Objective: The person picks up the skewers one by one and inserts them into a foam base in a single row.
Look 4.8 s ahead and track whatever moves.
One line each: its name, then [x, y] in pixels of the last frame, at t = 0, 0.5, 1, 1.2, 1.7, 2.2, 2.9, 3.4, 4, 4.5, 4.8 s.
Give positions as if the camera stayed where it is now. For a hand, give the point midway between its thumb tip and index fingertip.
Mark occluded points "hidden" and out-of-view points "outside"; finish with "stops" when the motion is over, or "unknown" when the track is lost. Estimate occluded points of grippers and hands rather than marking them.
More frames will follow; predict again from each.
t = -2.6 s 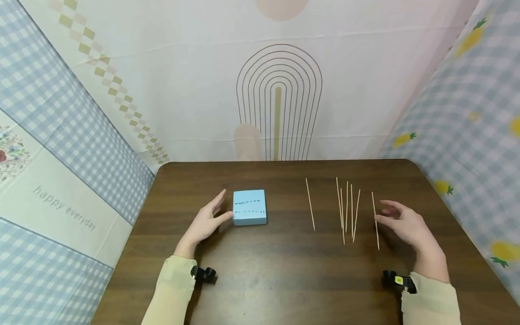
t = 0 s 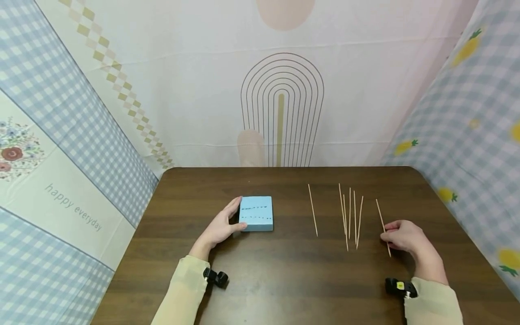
wooden skewer: [383, 227] [386, 218] [360, 194] [339, 185] [294, 180] [263, 185] [250, 195] [246, 199] [243, 200] stops
right hand: [384, 232] [387, 222] [354, 204] [334, 197] [289, 192] [260, 198] [248, 204] [245, 206] [244, 207] stops

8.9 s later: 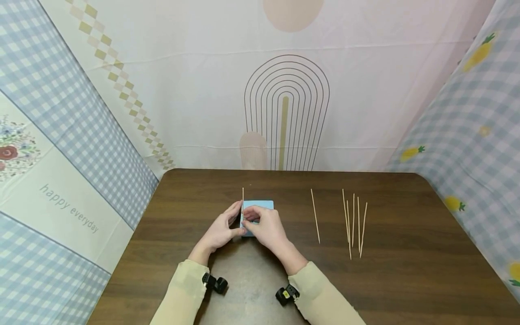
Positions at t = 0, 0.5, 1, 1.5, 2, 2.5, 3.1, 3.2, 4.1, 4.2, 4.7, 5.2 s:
right hand: [244, 217] [245, 216] [247, 215] [258, 213] [302, 212] [349, 209] [365, 218] [366, 218] [366, 220] [366, 220] [369, 222] [370, 224]

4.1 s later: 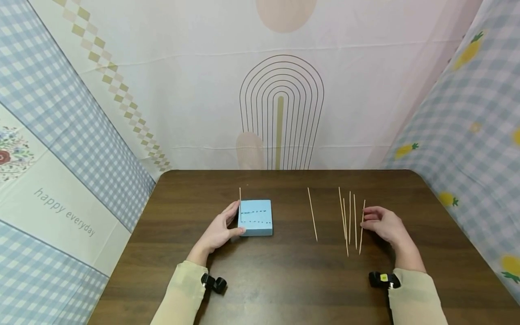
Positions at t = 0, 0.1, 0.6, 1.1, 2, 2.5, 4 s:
wooden skewer: [362, 227] [362, 227] [365, 226] [366, 227] [368, 227] [370, 218] [352, 198]
right hand: [363, 218] [362, 218] [365, 220] [367, 221] [371, 218] [368, 217] [346, 201]

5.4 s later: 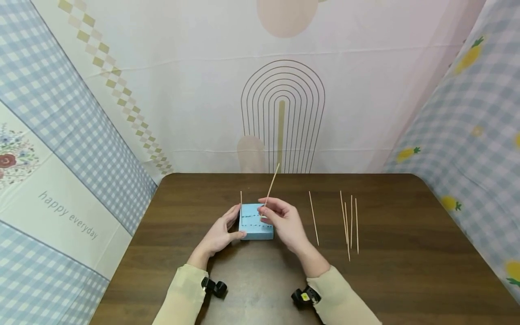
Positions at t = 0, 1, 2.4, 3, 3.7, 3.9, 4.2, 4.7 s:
wooden skewer: [270, 191] [254, 202] [252, 207] stops
right hand: [262, 205] [251, 212] [250, 220] stops

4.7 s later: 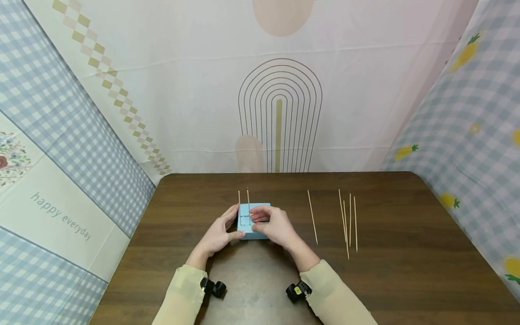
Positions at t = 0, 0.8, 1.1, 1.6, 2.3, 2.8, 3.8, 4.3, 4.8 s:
right hand: [252, 220] [258, 220] [270, 220] [315, 212] [355, 214] [358, 220] stops

